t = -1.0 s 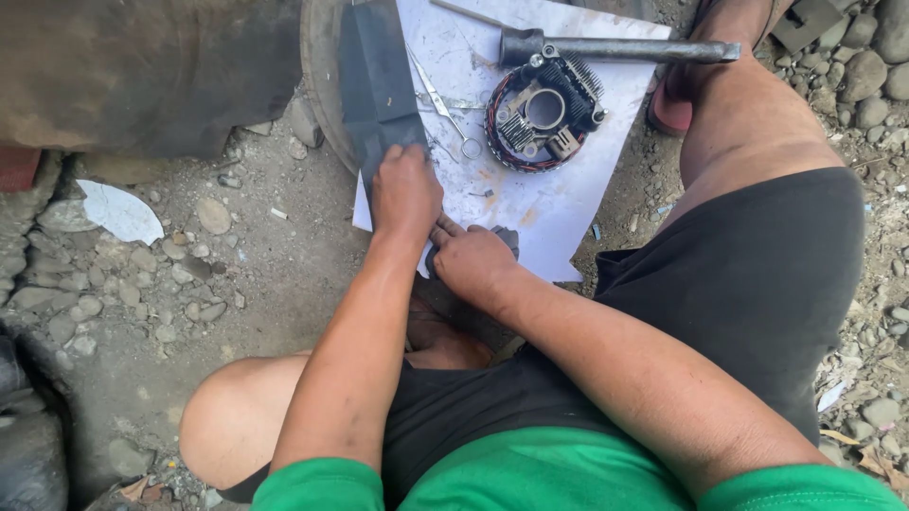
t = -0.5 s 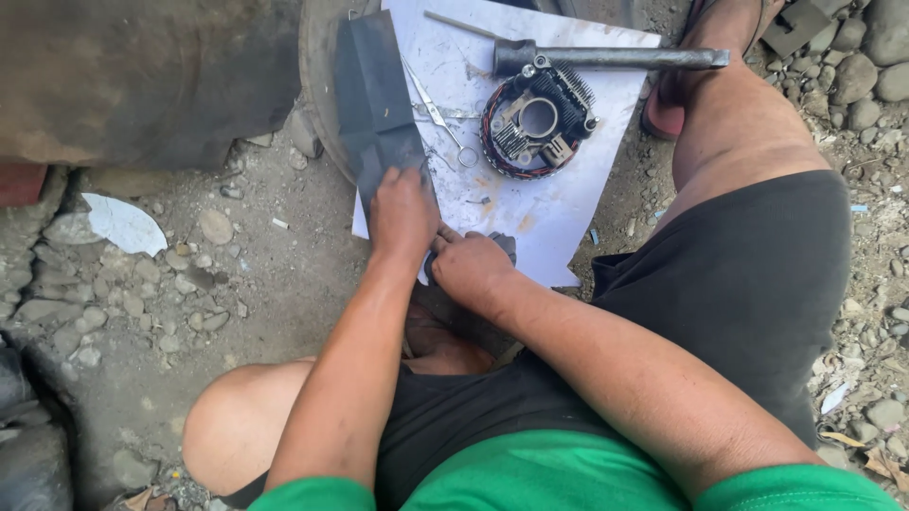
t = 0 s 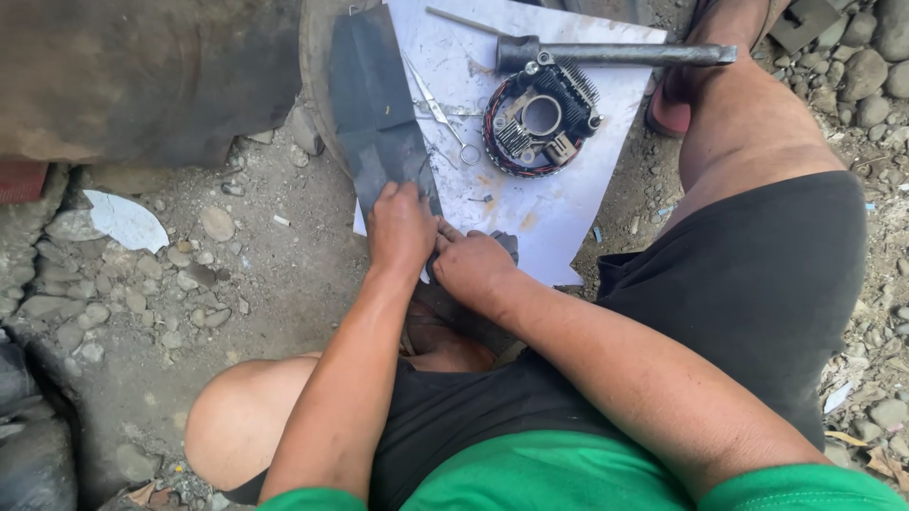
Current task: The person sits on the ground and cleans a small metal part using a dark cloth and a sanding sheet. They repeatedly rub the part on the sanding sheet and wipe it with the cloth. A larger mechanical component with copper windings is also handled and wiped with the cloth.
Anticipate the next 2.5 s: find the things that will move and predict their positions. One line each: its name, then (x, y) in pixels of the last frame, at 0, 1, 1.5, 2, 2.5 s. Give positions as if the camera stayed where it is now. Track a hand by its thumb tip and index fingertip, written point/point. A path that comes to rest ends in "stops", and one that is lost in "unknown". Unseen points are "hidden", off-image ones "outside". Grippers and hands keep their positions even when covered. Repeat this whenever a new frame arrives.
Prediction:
left hand: (423, 196)/(417, 196) (423, 193)/(416, 193) (422, 178)/(416, 180) (424, 194)/(419, 194) (427, 174)/(420, 171)

